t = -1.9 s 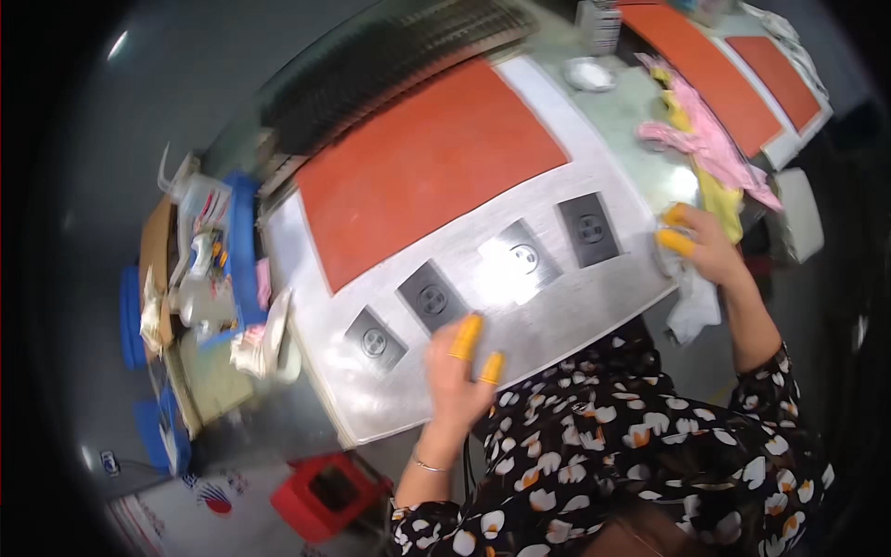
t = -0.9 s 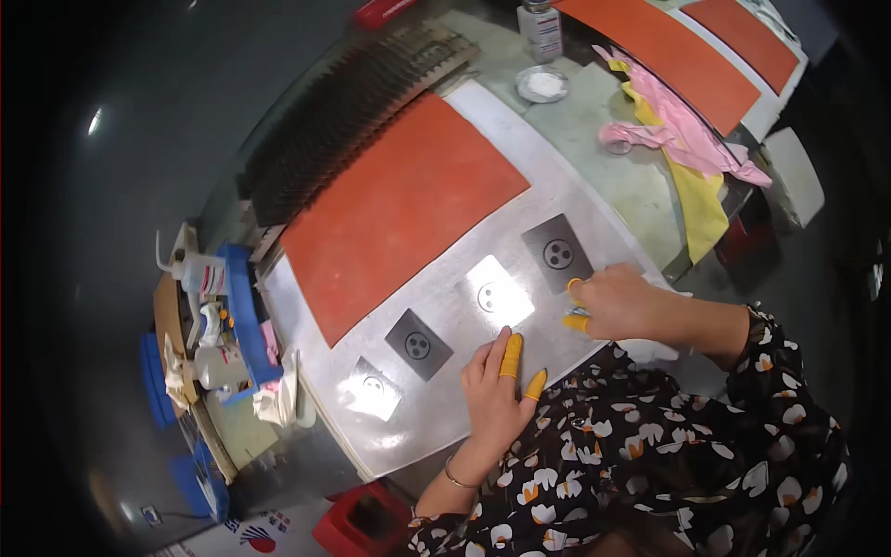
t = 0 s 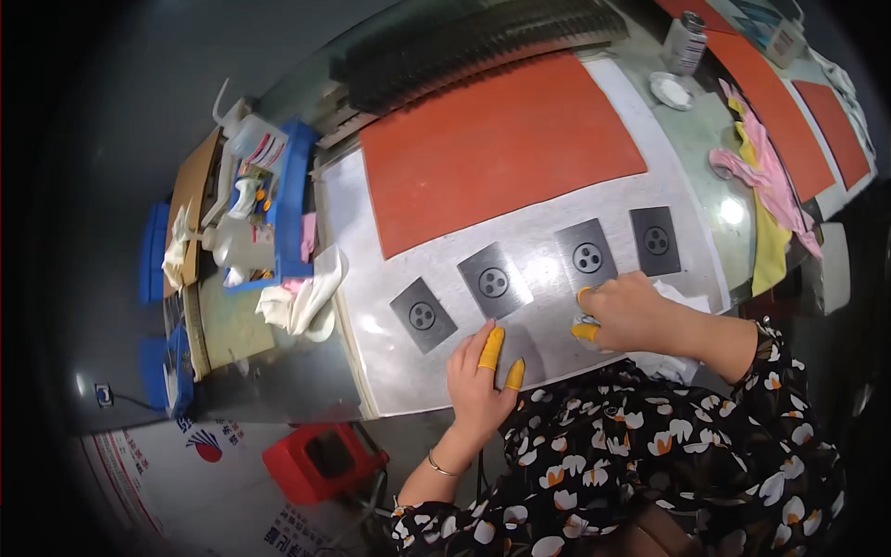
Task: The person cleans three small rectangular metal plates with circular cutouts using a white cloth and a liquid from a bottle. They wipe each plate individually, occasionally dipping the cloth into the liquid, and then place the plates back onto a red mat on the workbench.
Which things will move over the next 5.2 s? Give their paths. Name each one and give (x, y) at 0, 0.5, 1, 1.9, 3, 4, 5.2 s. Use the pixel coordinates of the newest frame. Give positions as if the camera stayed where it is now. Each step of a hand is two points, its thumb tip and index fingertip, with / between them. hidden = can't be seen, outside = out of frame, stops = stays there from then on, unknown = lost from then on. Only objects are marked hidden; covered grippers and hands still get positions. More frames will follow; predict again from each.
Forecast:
white cloth: (665, 348) (577, 332) (508, 326) (537, 378) (545, 388) (566, 370) (580, 363)
left hand: (519, 365)/(506, 335) (518, 373)/(504, 344) (461, 384)/(442, 360) (370, 363)/(352, 345) (369, 360)/(352, 342) (384, 361)/(364, 348) (392, 367)/(365, 347)
right hand: (572, 326)/(591, 304) (480, 291)/(503, 274) (417, 309)/(429, 286) (522, 397)/(526, 372) (531, 404)/(533, 378) (555, 388)/(556, 366) (568, 386)/(569, 363)

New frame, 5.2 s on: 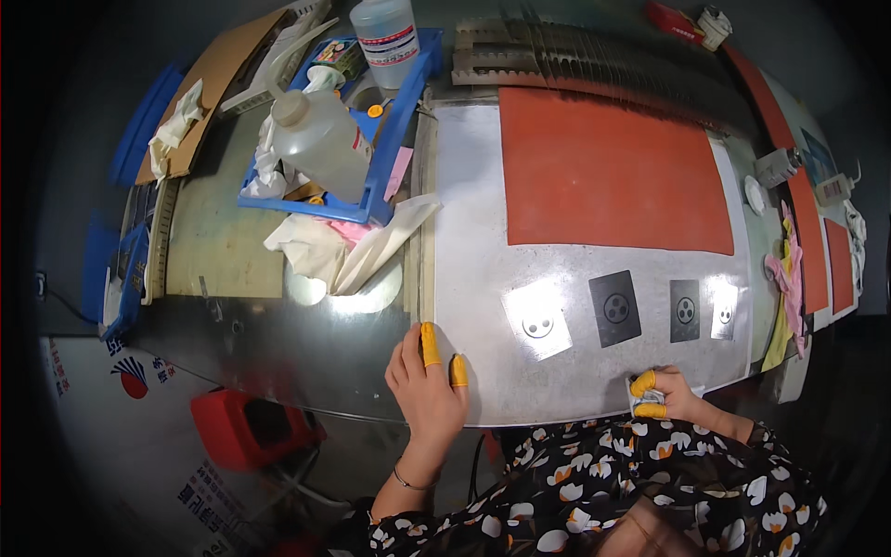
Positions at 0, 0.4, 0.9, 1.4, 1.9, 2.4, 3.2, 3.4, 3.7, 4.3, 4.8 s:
white cloth: (645, 397) (636, 400) (628, 402) (637, 405) (646, 407) (677, 405) (715, 404) (716, 403) (714, 402) (733, 400) (743, 391)
left hand: (452, 365)/(427, 335) (447, 369)/(422, 337) (439, 365)/(418, 343) (436, 362)/(416, 336) (436, 358)/(416, 336) (432, 355)/(410, 330) (413, 350)/(399, 323) (415, 351)/(399, 325) (419, 351)/(402, 325) (399, 351)/(390, 322) (390, 351)/(383, 321)
right hand: (630, 416)/(633, 395) (622, 419)/(622, 399) (617, 420)/(615, 399) (625, 423)/(626, 404) (631, 420)/(635, 404) (662, 407)/(670, 392) (715, 393)/(716, 380) (715, 393)/(717, 381) (713, 392)/(716, 380) (734, 380)/(735, 369) (747, 373)/(743, 365)

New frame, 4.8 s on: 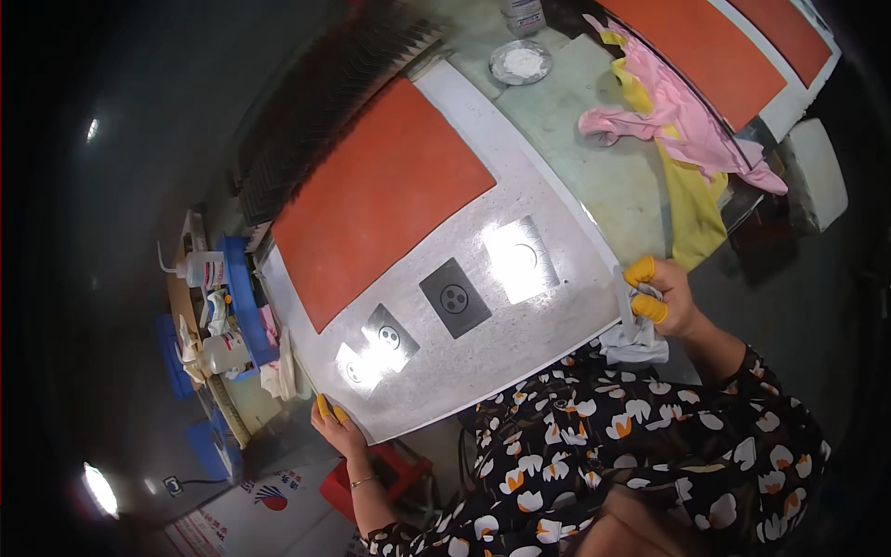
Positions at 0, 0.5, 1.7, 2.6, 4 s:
white cloth: (633, 331) (629, 337) (643, 327) (651, 328) (633, 328)
small metal plate with circular cutouts: (390, 338) (406, 333) (322, 294) hidden hidden
left hand: (336, 411)/(320, 398) (451, 352)/(400, 295) (343, 306)/(291, 275) (368, 382)/(311, 332) (289, 244)/(242, 207)
right hand: (626, 305)/(625, 291) (628, 296)/(630, 282) (654, 252)/(654, 248) (674, 244)/(668, 237) (636, 265)/(640, 260)

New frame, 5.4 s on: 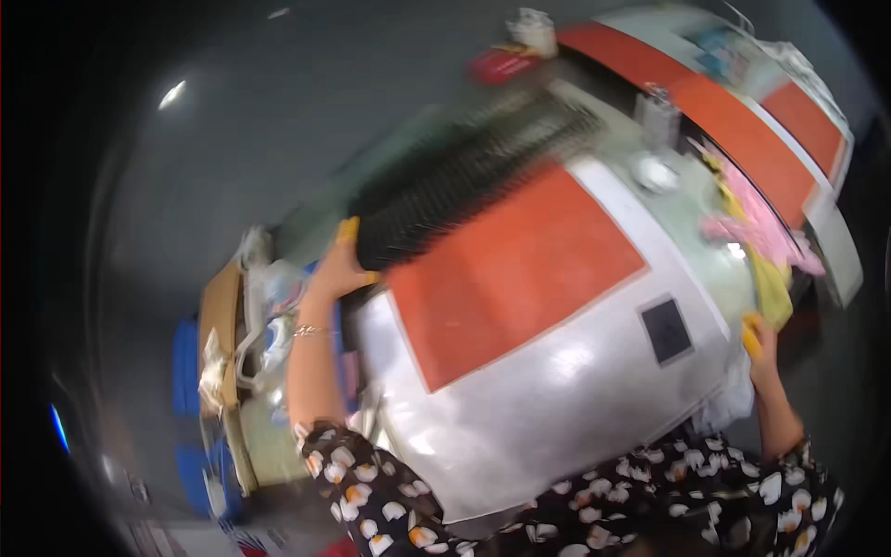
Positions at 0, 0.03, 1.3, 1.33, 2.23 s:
small metal plate with circular cutouts: (667, 331) (667, 331) (345, 296) (346, 284) hidden
left hand: (378, 277)/(355, 217) (375, 279)/(350, 222) (362, 311)/(323, 276) (361, 303)/(327, 270) (362, 286)/(339, 230)
right hand: (742, 329)/(741, 329) (738, 330)/(738, 328) (738, 327)/(736, 325) (741, 326)/(738, 325) (711, 320)/(711, 318)

